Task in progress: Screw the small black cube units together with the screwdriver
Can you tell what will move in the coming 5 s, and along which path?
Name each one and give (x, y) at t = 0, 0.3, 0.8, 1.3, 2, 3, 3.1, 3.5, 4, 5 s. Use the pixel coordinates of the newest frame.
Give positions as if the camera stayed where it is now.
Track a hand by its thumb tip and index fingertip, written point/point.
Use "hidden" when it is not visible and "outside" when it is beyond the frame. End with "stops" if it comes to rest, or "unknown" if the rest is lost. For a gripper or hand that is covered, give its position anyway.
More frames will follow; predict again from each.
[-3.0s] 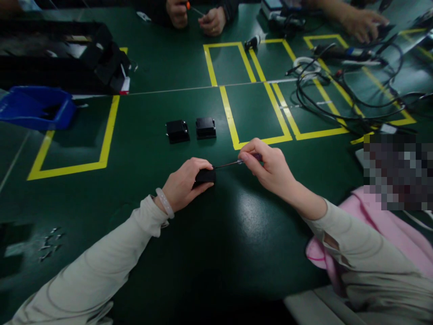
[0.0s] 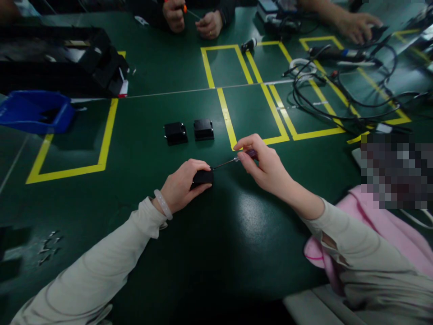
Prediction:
purple-handled screwdriver: (236, 159) (236, 161) (236, 162) (238, 158) (236, 158) (237, 162) (237, 160) (237, 160) (214, 150) (216, 152)
left hand: (209, 183)/(209, 170) (208, 184)/(209, 170) (208, 183)/(209, 170) (210, 182)/(210, 167) (210, 182)/(210, 167) (210, 183)/(210, 170) (210, 182)/(210, 169) (210, 182)/(210, 169) (208, 182)/(204, 168) (211, 169)/(205, 168)
right hand: (239, 154)/(236, 154) (239, 155)/(236, 154) (235, 157)/(236, 159) (239, 153)/(235, 150) (237, 153)/(236, 153) (236, 156)/(236, 157) (239, 155)/(235, 152) (237, 156)/(235, 153) (210, 149)/(209, 148) (212, 154)/(211, 151)

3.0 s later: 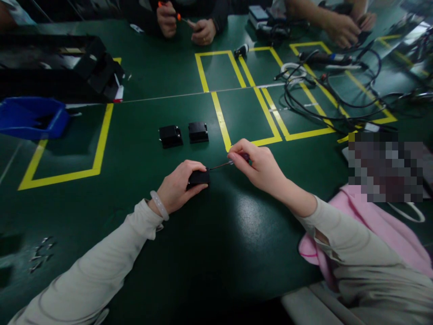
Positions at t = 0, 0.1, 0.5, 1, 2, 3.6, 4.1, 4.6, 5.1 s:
purple-handled screwdriver: (230, 162) (230, 161) (230, 160) (207, 151) (209, 154) (240, 156) stops
left hand: (205, 184)/(205, 171) (205, 183)/(205, 171) (205, 184)/(205, 171) (203, 183)/(200, 169) (206, 170)/(200, 170) unknown
right hand: (229, 156)/(229, 158) (232, 156)/(228, 153) (230, 156)/(228, 154) (203, 151)/(202, 150) (205, 155)/(204, 153) (245, 151)/(245, 155) stops

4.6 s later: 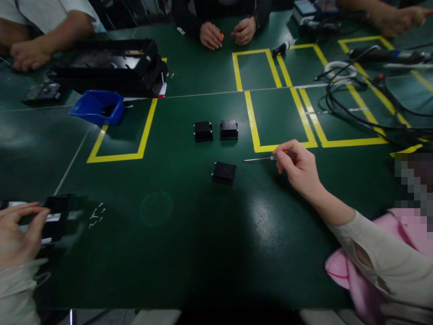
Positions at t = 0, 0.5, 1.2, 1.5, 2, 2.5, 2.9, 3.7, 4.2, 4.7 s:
small black cube unit: (224, 172) (224, 172) (228, 169) (228, 171) (225, 169) (225, 170) (232, 171) (232, 171) (234, 171) (237, 169)
purple-handled screwdriver: (271, 158) (271, 157) (272, 156) (273, 156) (273, 155) (273, 148) (281, 155) (257, 165) (260, 167) (271, 165)
right hand: (277, 153)/(277, 156) (277, 152)/(278, 156) (279, 152)/(278, 156) (279, 151)/(279, 156) (278, 150)/(279, 155) (274, 153)/(272, 149) (284, 145)/(284, 152) (254, 157)/(259, 163) (258, 163)/(261, 163) (269, 161)/(268, 160)

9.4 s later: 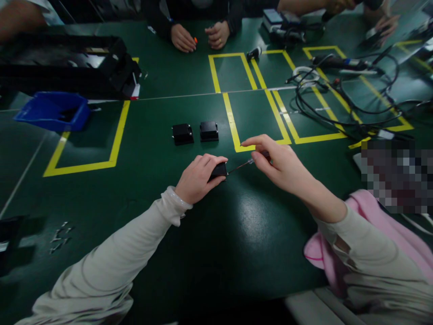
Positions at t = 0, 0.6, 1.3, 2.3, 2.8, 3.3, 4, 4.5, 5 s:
right hand: (252, 155)/(243, 147) (250, 157)/(243, 152) (248, 157)/(245, 159) (248, 157)/(243, 155) (249, 157)/(243, 153) (249, 156)/(242, 153) (247, 157)/(243, 156) (246, 157)/(245, 159) (248, 157)/(243, 155)

